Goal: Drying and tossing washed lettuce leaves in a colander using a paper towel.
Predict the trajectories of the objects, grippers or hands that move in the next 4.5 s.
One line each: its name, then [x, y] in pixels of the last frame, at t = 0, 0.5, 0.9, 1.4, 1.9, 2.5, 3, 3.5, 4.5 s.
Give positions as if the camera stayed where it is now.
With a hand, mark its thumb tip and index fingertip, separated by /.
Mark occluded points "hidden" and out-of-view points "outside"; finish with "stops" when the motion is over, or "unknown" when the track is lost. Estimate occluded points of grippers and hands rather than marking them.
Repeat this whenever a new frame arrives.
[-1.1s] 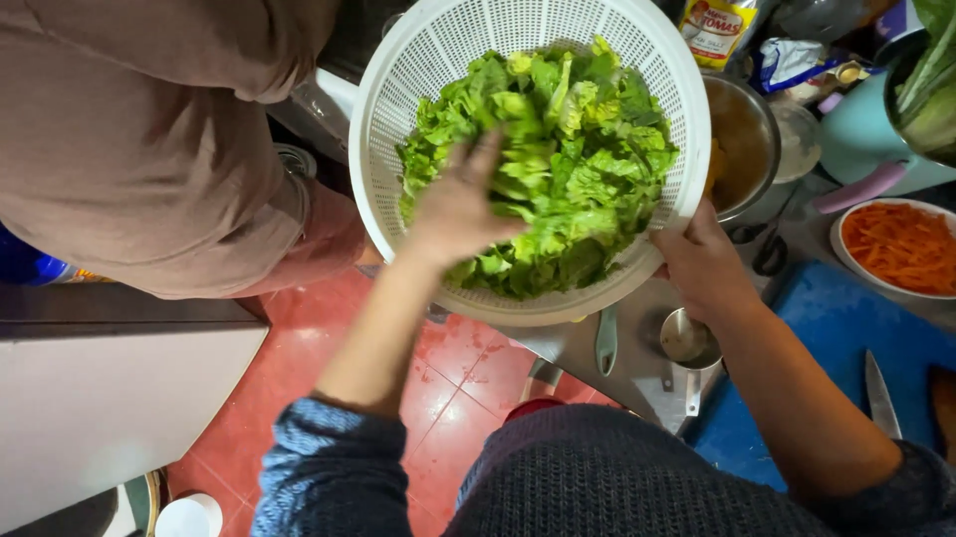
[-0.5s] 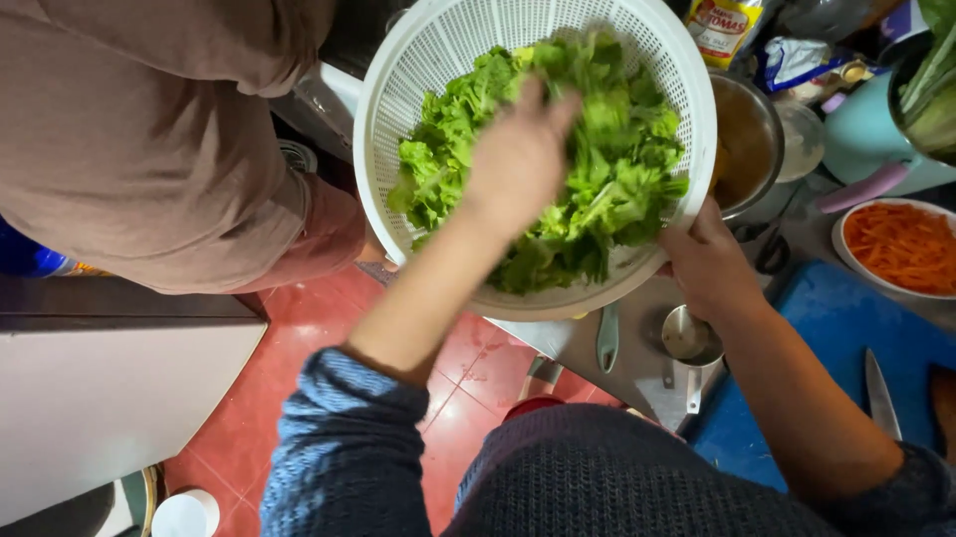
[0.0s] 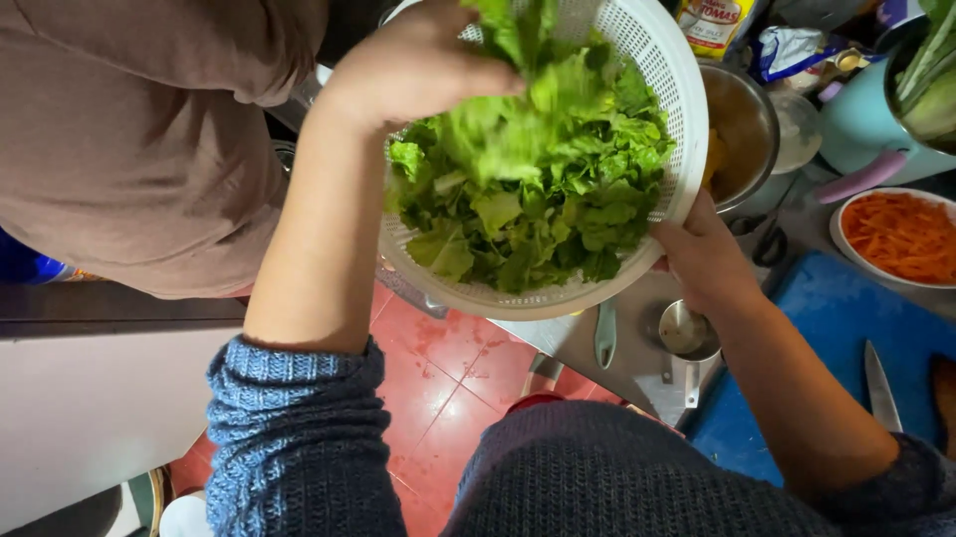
left hand: [520, 81]/[479, 13] [500, 97]/[476, 90] [495, 66]/[466, 22] [545, 104]/[553, 83] [503, 47]/[500, 5] [474, 152]/[471, 104] [499, 92]/[517, 97] [508, 107]/[521, 70] [462, 206]/[451, 122]
right hand: [644, 215]/[658, 177] [644, 210]/[666, 173] [664, 198]/[709, 147] [578, 92]/[582, 22] [631, 30]/outside [580, 158]/[582, 93] [566, 115]/[563, 85] [560, 101]/[552, 96] [578, 193]/[610, 59]

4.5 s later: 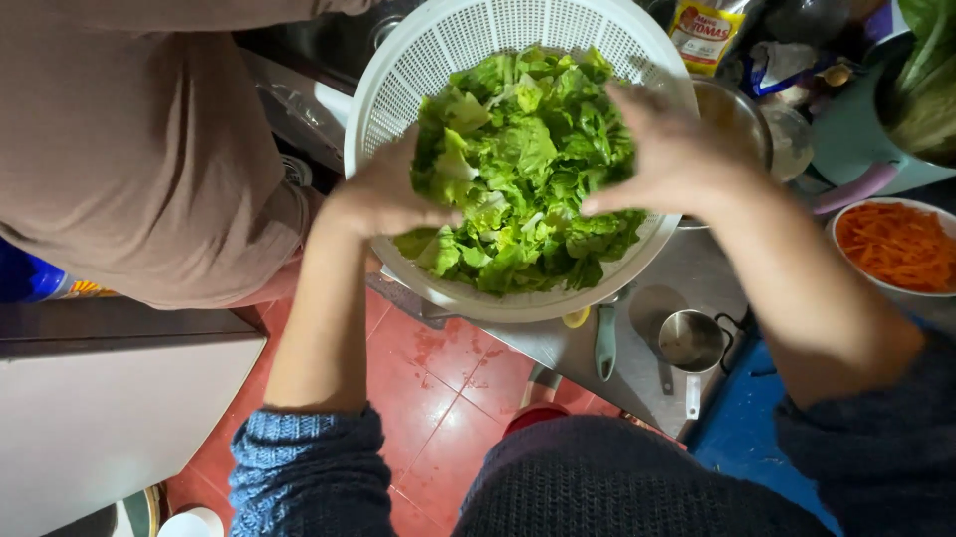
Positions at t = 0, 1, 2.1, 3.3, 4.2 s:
white plastic colander: [521, 149] [521, 149] [532, 159] [528, 160] [574, 151]
green lettuce leaves: [526, 170] [532, 171] [546, 168] [568, 182] [590, 139]
left hand: [465, 225]/[453, 141] [462, 140]/[433, 89] [495, 87]/[467, 58] [596, 79]/outside [576, 219]/[595, 118]
right hand: [580, 211]/[609, 79] [606, 133]/[607, 115] [675, 193]/[688, 140] [695, 173]/[704, 131] [831, 478]/[802, 475]

